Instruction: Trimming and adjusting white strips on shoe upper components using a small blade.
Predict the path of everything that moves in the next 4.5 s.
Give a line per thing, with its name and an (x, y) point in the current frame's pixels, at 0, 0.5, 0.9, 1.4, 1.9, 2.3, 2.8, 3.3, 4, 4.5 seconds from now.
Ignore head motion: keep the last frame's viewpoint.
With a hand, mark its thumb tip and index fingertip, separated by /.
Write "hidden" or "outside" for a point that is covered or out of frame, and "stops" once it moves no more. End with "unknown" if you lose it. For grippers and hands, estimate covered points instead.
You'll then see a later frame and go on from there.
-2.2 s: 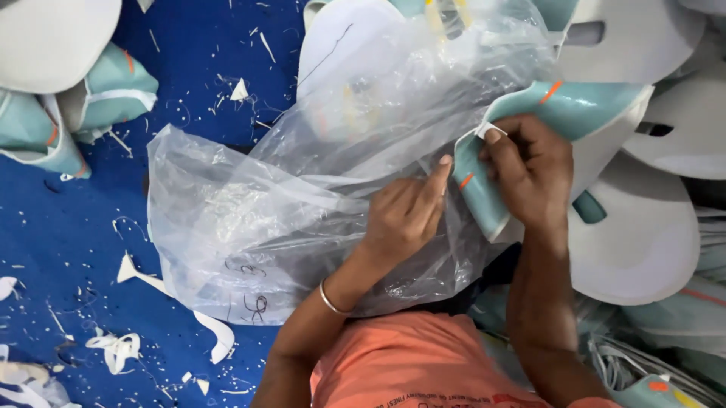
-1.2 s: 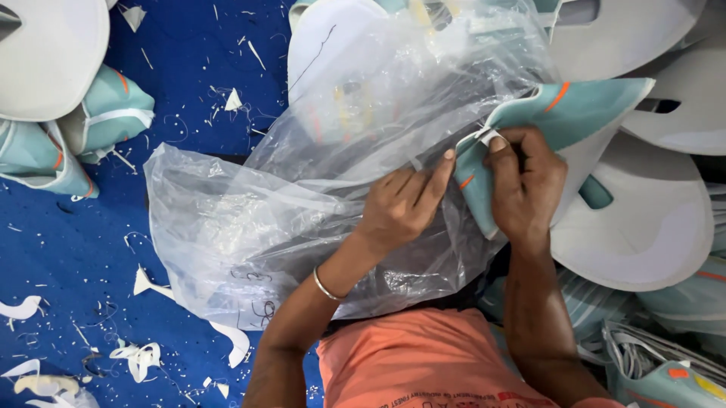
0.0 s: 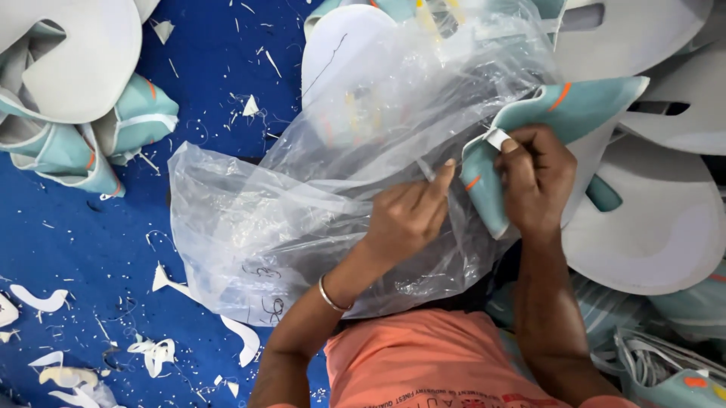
small flat metal blade: (468, 152) (473, 157) (468, 161) (476, 152) (462, 163) (431, 118) (476, 76) (470, 151) (433, 160) (450, 97)
teal shoe upper with white strip: (550, 134) (550, 133) (550, 134) (549, 134) (550, 132) (539, 136) (551, 141) (556, 142) (558, 140) (564, 150)
left hand: (443, 195)/(449, 159) (436, 201)/(453, 168) (440, 203)/(446, 170) (442, 194)/(456, 163) (434, 205)/(440, 172) (396, 163)/(408, 150) (453, 127)/(465, 123) (445, 193)/(460, 161) (417, 197)/(414, 171) (453, 152)/(453, 132)
right hand: (511, 140)/(504, 148) (518, 146)/(509, 150) (503, 140)/(506, 149) (509, 142)/(504, 150) (516, 145)/(512, 152) (492, 153)/(497, 151) (496, 160)/(495, 156) (493, 159)/(494, 155) (529, 168)/(561, 152) (556, 162)/(583, 160)

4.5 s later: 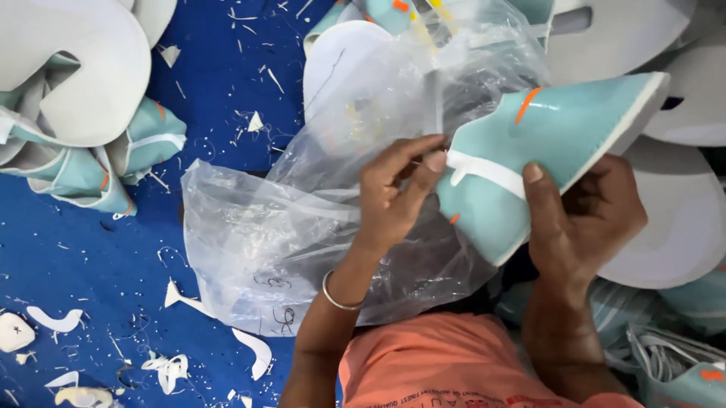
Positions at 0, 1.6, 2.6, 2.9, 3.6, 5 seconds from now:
small flat metal blade: (433, 108) (323, 135) (388, 136) (378, 118) (392, 135) (416, 173)
left hand: (439, 159)/(438, 140) (352, 174)/(348, 156) (430, 185)/(409, 148) (420, 179)/(404, 143) (418, 173)/(410, 155) (423, 210)/(412, 181)

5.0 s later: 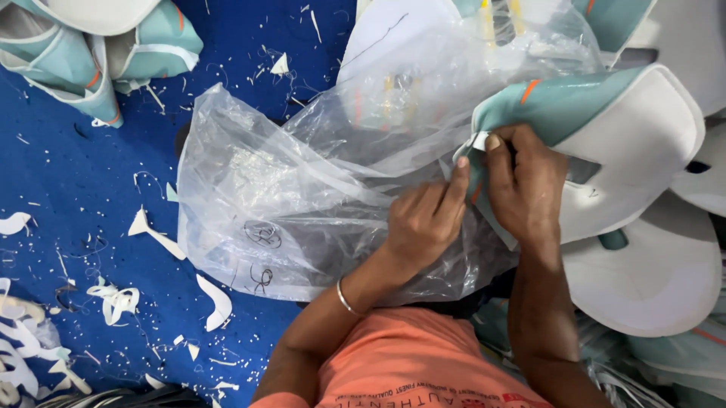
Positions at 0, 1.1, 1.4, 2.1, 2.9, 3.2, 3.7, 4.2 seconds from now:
small flat metal blade: (468, 148) (468, 146) (466, 158) (470, 148) (471, 164) (469, 156) (459, 157) (467, 156)
left hand: (460, 187)/(467, 154) (457, 190)/(462, 158) (456, 204)/(461, 173) (456, 202)/(458, 171) (460, 215)/(463, 181) (452, 207)/(457, 180) (443, 200)/(445, 178) (448, 201)/(453, 175)
right hand: (492, 137)/(494, 142) (491, 139)/(494, 140) (498, 138)/(496, 143) (491, 138)/(498, 146) (505, 138)/(498, 146) (493, 153)/(499, 156) (477, 156)/(485, 158) (497, 146)/(494, 149)

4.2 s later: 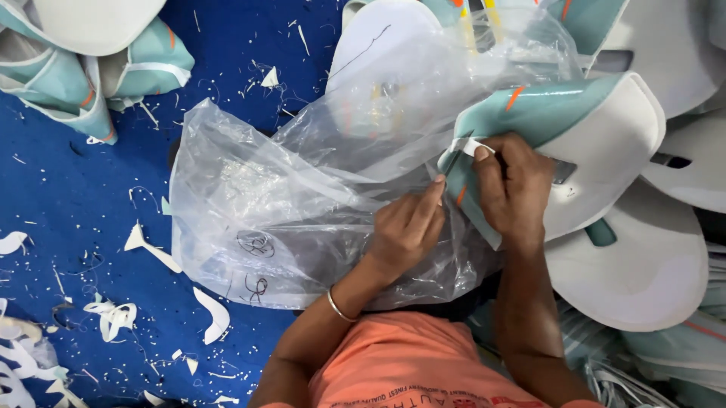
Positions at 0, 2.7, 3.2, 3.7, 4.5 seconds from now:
small flat metal blade: (455, 158) (346, 56) (452, 111) (438, 188) (417, 192)
teal shoe upper with white strip: hidden hidden (558, 200) (526, 220) (546, 226)
left hand: (439, 203)/(441, 176) (349, 118)/(328, 76) (445, 152)/(447, 121) (428, 229)/(428, 204) (400, 224)/(385, 183)

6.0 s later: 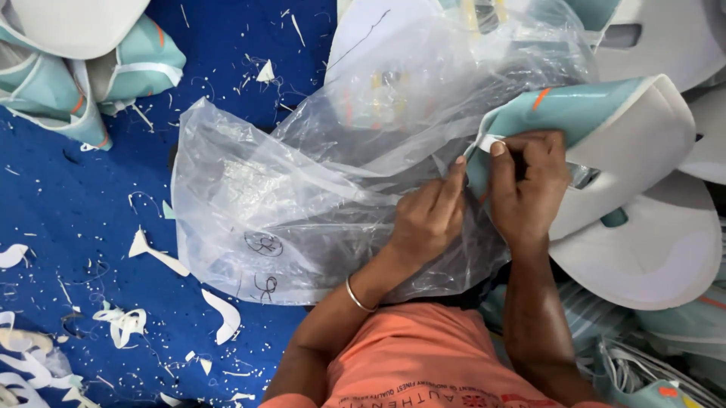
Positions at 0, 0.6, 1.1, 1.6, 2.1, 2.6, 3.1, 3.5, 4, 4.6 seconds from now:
small flat metal blade: (474, 145) (475, 153) (479, 155) (480, 152) (478, 156) (479, 155) (476, 153) (475, 155) (475, 160) (482, 168)
teal shoe upper with white strip: (584, 147) (579, 146) (581, 146) (582, 146) (575, 150) (577, 149) (583, 149) (574, 146) (567, 150) (572, 141)
left hand: (457, 192)/(463, 159) (462, 198)/(467, 165) (464, 198)/(472, 167) (466, 202)/(471, 167) (470, 208)/(471, 173) (462, 204)/(471, 172) (452, 203)/(459, 171) (460, 213)/(464, 179) (455, 211)/(462, 181) (460, 227)/(464, 188)
right hand: (499, 146)/(501, 146) (497, 147)/(503, 148) (498, 150)/(502, 148) (500, 151)/(501, 153) (509, 151)/(504, 157) (510, 153)/(510, 161) (485, 151)/(498, 152) (500, 147)/(504, 156) (508, 150)/(506, 157) (523, 145)/(516, 152)

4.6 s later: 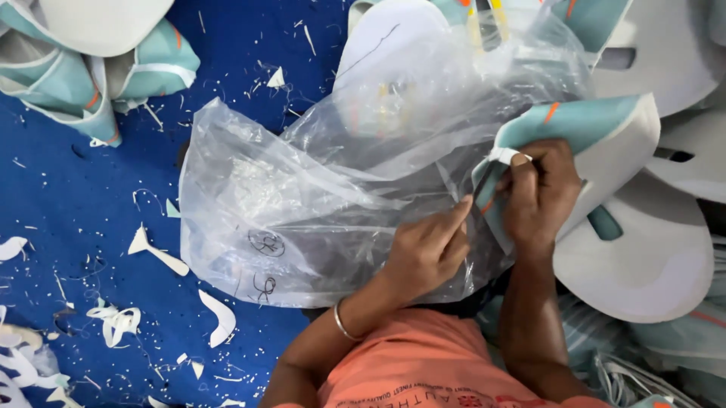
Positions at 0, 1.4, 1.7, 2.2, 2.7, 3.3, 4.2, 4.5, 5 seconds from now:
small flat metal blade: (483, 179) (386, 122) (389, 146) (452, 120) (352, 112) (441, 97) (388, 120) (432, 143) (455, 140)
teal shoe upper with white strip: (569, 156) outside outside outside outside outside hidden hidden hidden
teal shoe upper with white strip: hidden outside (554, 163) (565, 145) (560, 132) (554, 115) (553, 114) (551, 131) (573, 139)
left hand: (460, 236)/(466, 198) (378, 168)/(368, 132) (383, 185)/(378, 151) (446, 165)/(435, 127) (364, 155)/(344, 116) (432, 140)/(421, 100) (392, 165)/(382, 138) (417, 183)/(407, 151) (440, 186)/(440, 151)
right hand: (522, 159)/(516, 165) (677, 27)/outside (576, 97)/(560, 52) (499, 189)/(544, 165) unknown

